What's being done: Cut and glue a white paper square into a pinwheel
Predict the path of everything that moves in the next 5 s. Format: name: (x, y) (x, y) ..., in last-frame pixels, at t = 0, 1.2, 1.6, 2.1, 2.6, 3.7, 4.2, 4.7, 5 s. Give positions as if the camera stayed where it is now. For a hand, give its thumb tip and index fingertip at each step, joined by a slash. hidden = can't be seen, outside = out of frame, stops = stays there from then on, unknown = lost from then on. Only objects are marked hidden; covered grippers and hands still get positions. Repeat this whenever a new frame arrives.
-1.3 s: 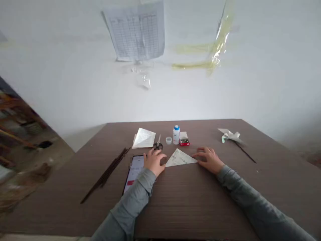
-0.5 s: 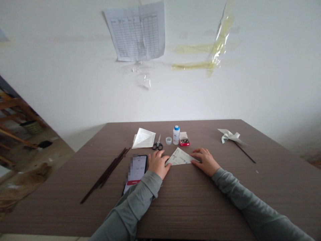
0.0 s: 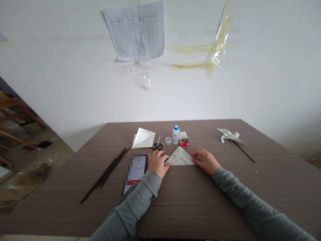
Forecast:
white printed paper square: (181, 158) (181, 161) (182, 167) (180, 162) stops
left hand: (167, 164)/(170, 159) (166, 157)/(170, 164) (170, 169)/(171, 163) (172, 166)/(179, 159) (177, 170)/(178, 156) (178, 170)/(171, 154) (176, 167)/(169, 152) (161, 154)/(157, 147) (161, 153)/(157, 149)
right hand: (192, 159)/(190, 158) (191, 154)/(195, 165) (190, 165)/(193, 166) (187, 160)/(182, 158) (184, 166)/(176, 157) (190, 161)/(188, 151) (189, 159)/(187, 150) (195, 153)/(193, 150) (195, 154)/(192, 150)

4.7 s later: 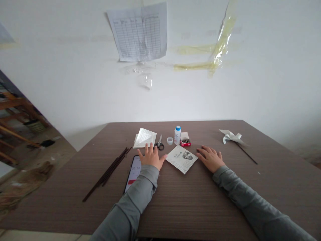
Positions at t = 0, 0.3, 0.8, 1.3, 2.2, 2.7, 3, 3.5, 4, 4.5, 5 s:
black-handled scissors: (160, 143) (160, 143) (158, 148) (162, 148) (170, 154) (175, 155) (180, 157) (185, 158) (190, 156) (196, 155) (197, 150)
left hand: (163, 153)/(159, 146) (163, 152)/(159, 148) (154, 155)/(159, 155) (159, 154)/(164, 155) (171, 164)/(171, 156) (173, 165)/(171, 156) (173, 165)/(171, 157) (173, 165)/(171, 157) (173, 164)/(170, 156) stops
right hand: (198, 153)/(195, 150) (197, 154)/(194, 150) (193, 157)/(191, 150) (190, 164)/(186, 155) (187, 165)/(182, 157) (187, 164)/(181, 159) (189, 160)/(186, 159) (190, 157)/(190, 160) (195, 155)/(193, 158) (201, 158)/(198, 157) (200, 154)/(197, 151)

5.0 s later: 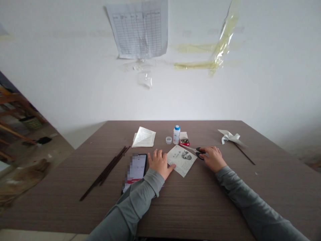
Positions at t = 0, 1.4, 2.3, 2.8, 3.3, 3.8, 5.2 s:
white printed paper square: (181, 160) (186, 151) (182, 149) (177, 145) (172, 142) (167, 139) (164, 138)
black-handled scissors: (196, 151) (200, 148) (202, 147) (199, 150) (196, 154) (192, 159) (182, 167)
left hand: (171, 165)/(167, 157) (176, 163)/(176, 157) (183, 162)/(176, 161) (178, 159)/(172, 156) (178, 153)/(170, 155) (175, 152)/(167, 155) (172, 150)/(164, 152)

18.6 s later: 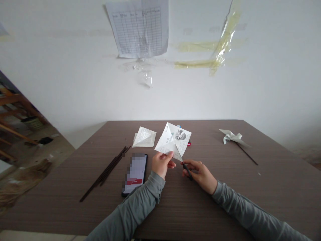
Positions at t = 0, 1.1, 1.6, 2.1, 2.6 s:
white printed paper square: (174, 141) (173, 142) (181, 152) (185, 148) (182, 149)
black-handled scissors: (184, 164) (198, 151) (199, 151) stops
left hand: (178, 149)/(170, 155) (175, 148)/(167, 154) (181, 158)/(175, 160) stops
right hand: (178, 170)/(177, 168) (193, 154)/(193, 149) (195, 153)/(197, 149) stops

